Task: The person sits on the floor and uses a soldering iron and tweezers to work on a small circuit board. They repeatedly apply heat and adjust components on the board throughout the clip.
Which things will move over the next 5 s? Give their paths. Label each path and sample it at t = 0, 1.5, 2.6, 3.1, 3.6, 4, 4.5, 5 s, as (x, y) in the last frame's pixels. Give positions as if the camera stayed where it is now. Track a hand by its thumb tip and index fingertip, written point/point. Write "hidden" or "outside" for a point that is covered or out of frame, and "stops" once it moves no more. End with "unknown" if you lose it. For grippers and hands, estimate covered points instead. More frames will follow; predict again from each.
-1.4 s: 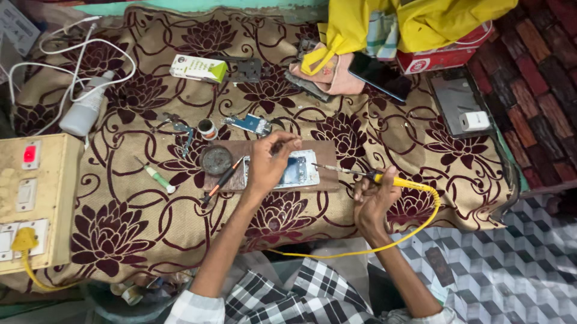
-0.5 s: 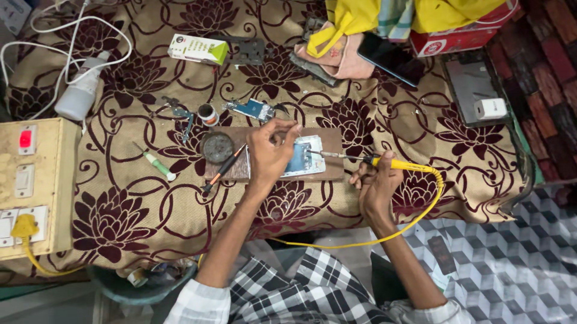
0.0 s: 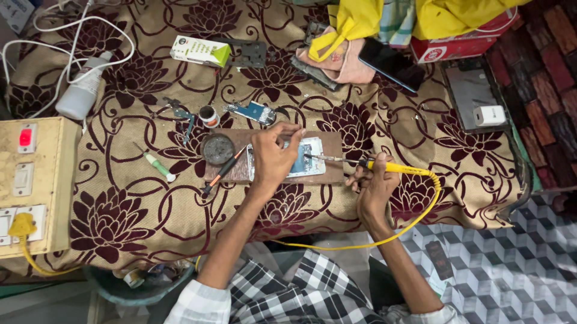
yellow soldering iron: (377, 166) (378, 166) (380, 170) (379, 170) (383, 170) (385, 169) (385, 169) (390, 167)
black and orange tweezer-like tool: (225, 168) (225, 168) (225, 168) (225, 168) (225, 168) (225, 168) (222, 182) (251, 149)
left hand: (301, 132)/(301, 129) (302, 127)/(301, 126) (276, 191)/(274, 190) (254, 182)/(255, 184) (181, 183)/(163, 183) (192, 181)/(178, 167) (218, 195)/(212, 193) (234, 142)/(244, 142)
right hand: (384, 155)/(372, 158) (385, 157)/(370, 162) (387, 159)/(373, 166) (388, 159)/(378, 166) (393, 159)/(382, 167) (396, 159)/(379, 167) (401, 163)/(379, 163) (402, 162)/(380, 161)

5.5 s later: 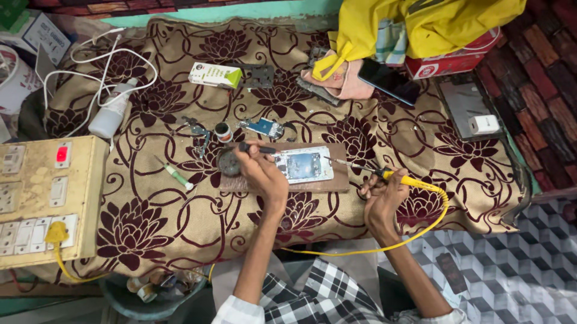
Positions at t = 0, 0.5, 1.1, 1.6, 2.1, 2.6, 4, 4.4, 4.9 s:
yellow soldering iron: (394, 176) (395, 177) (388, 176) (382, 176) stops
black and orange tweezer-like tool: (261, 149) (258, 152) (263, 154) (286, 137) (292, 141) (291, 142) (291, 155) stops
left hand: (251, 148)/(258, 145) (248, 151)/(258, 149) (256, 150)/(268, 147) (278, 125)/(288, 127) (285, 128)/(296, 131) (281, 128)/(292, 130) (280, 146)/(289, 146) stops
right hand: (406, 171)/(386, 173) (409, 171)/(387, 175) (393, 166)/(379, 169) (386, 166)/(376, 173) (381, 171)/(373, 177) (382, 170)/(374, 176) (383, 165)/(369, 175) (388, 168)/(377, 177) (383, 167)/(376, 174)

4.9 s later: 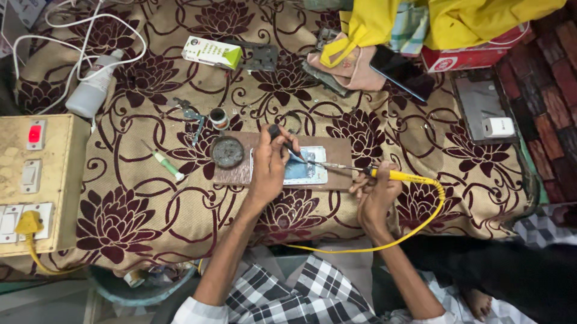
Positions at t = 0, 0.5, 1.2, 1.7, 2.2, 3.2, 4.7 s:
yellow soldering iron: (380, 173) (380, 173) (379, 175) (380, 177) (381, 178) (382, 178) (395, 176)
black and orange tweezer-like tool: (288, 145) (288, 144) (288, 145) (288, 145) (287, 145) (284, 145) (306, 135)
left hand: (281, 135)/(287, 137) (281, 134)/(288, 136) (279, 134)/(289, 137) (280, 133)/(288, 135) (277, 134)/(288, 137) (272, 135)/(285, 135) (300, 120)/(307, 121)
right hand: (386, 163)/(377, 170) (386, 163)/(376, 172) (386, 165)/(376, 173) (386, 166)/(379, 176) (387, 167)/(379, 179) (387, 169)/(376, 178) (401, 167)/(392, 175)

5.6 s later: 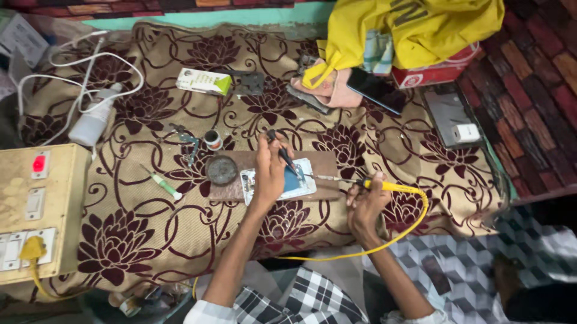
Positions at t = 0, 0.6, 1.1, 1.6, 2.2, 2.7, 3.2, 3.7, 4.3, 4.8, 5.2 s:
yellow soldering iron: (373, 184) (362, 180) (364, 186) (367, 184) (370, 186) (368, 186) stops
black and orange tweezer-like tool: (283, 154) (280, 150) (276, 150) (271, 147) (286, 155) (270, 145) (281, 155) stops
left hand: (276, 142)/(284, 141) (275, 138)/(283, 139) (267, 136)/(275, 133) (258, 135)/(270, 134) (277, 142)/(286, 142) (262, 135)/(272, 135) (274, 142)/(283, 142) (271, 142)/(280, 143) (276, 146)/(282, 146) (270, 152)/(281, 145) (269, 154)/(279, 143)
right hand: (381, 175)/(371, 180) (368, 172)/(360, 177) (366, 174)/(361, 183) (371, 175)/(362, 182) (375, 175)/(368, 182) (376, 175)/(367, 184) (373, 175)/(363, 185) (374, 175)/(362, 183) (371, 175)/(362, 182) (366, 176)/(360, 185) (370, 177)/(367, 188)

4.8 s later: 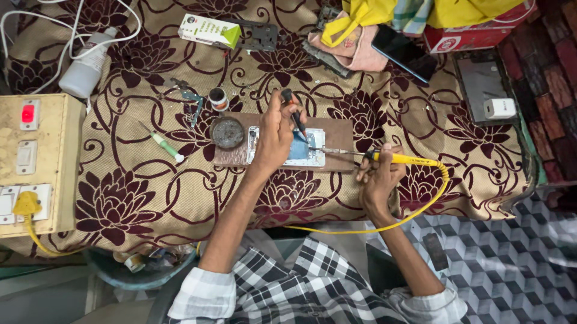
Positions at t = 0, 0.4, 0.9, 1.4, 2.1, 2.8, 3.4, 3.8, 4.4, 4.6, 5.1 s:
left hand: (285, 112)/(297, 105) (284, 115)/(296, 103) (289, 108)/(299, 104) (288, 109)/(297, 102) (291, 105)/(299, 103) (287, 109)/(294, 100) (287, 103)/(294, 103) (282, 104)/(289, 104) stops

